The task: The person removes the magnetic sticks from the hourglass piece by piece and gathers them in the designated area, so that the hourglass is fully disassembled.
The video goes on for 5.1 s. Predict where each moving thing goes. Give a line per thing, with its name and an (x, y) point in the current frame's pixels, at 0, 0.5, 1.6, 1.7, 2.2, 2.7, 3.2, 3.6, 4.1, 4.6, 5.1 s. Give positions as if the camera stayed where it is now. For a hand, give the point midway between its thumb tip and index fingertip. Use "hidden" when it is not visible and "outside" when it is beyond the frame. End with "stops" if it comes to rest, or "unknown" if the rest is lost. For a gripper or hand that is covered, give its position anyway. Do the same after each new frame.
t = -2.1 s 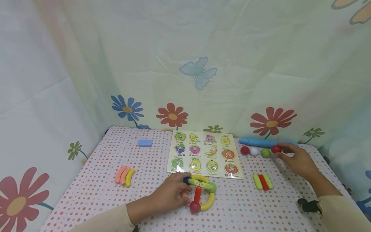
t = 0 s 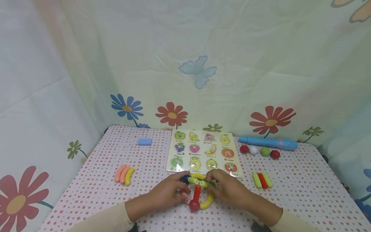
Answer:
lime green magnetic stick: (205, 184) (204, 184) (206, 182) (206, 181) (215, 174) (236, 169) (255, 170) (267, 173) (273, 179) stops
right hand: (215, 187) (213, 186) (212, 184) (212, 183) (221, 176) (242, 170) (261, 171) (273, 175) (280, 179) (278, 182) (263, 173)

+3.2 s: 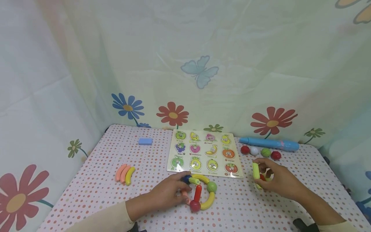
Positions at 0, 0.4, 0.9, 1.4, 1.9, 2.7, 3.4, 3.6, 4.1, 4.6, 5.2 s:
lime green magnetic stick: (256, 171) (268, 173) (274, 180) stops
red magnetic stick: (198, 193) (198, 193) (198, 193) (198, 193) (198, 193) (198, 193) (198, 193) (197, 193) (200, 192) (222, 181) (248, 175)
magnetic assembly of yellow curved sticks and green ball: (209, 189) (209, 190) (209, 190) (208, 190) (208, 189) (207, 188) (201, 177) (200, 177) (200, 177) (208, 190) (208, 189)
right hand: (262, 172) (273, 176) (281, 180) (278, 183) (264, 173) (208, 195) (204, 196) (204, 196) (206, 195) (228, 182) (254, 176)

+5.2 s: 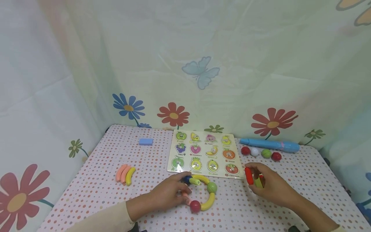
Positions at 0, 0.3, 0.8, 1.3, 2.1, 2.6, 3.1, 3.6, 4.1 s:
red magnetic stick: (249, 176) (261, 175) (274, 177) (280, 180) (278, 181) (279, 184) stops
right hand: (255, 177) (266, 177) (280, 178) (286, 182) (279, 179) (235, 172) (207, 176) (201, 180) (200, 183)

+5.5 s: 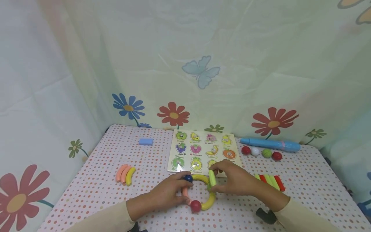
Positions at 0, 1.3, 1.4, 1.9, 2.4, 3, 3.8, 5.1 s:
lime green magnetic stick: (212, 178) (276, 174) (279, 175) (286, 181) stops
dark blue magnetic ball: (188, 179) (188, 179) (188, 179) (188, 179) (188, 179) (188, 179) (185, 186) (178, 182)
pink curved magnetic stick: (185, 194) (185, 194) (185, 194) (185, 194) (185, 194) (185, 194) (186, 204) (185, 204)
right hand: (219, 181) (281, 176) (284, 176) (291, 182) (289, 183) (238, 181) (208, 194) (208, 195)

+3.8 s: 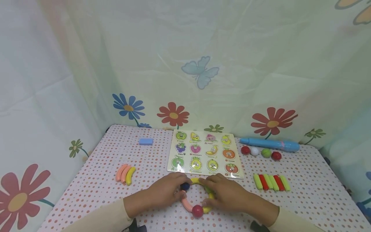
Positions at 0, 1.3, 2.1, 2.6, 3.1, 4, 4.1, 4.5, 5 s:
dark blue magnetic ball: (185, 186) (178, 182) (163, 153) (164, 153) (164, 153) (166, 149) stops
left hand: (198, 190) (188, 183) (172, 154) (173, 152) (172, 152) (195, 199) (196, 202) (195, 205) (193, 207)
right hand: (207, 193) (208, 194) (214, 196) unknown

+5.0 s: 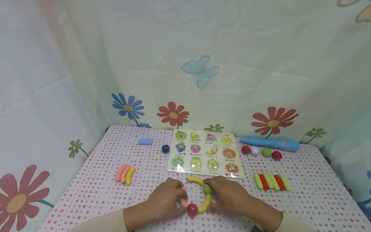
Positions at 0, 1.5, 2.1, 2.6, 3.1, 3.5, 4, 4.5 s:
pink curved magnetic stick: (183, 202) (150, 174) (138, 176) (134, 176) stops
red magnetic ball: (192, 209) (192, 210) (192, 210) (192, 210) (192, 210) (185, 205) stops
left hand: (193, 207) (160, 175) (148, 175) (145, 175) (165, 180) (185, 200) (195, 206) (193, 207)

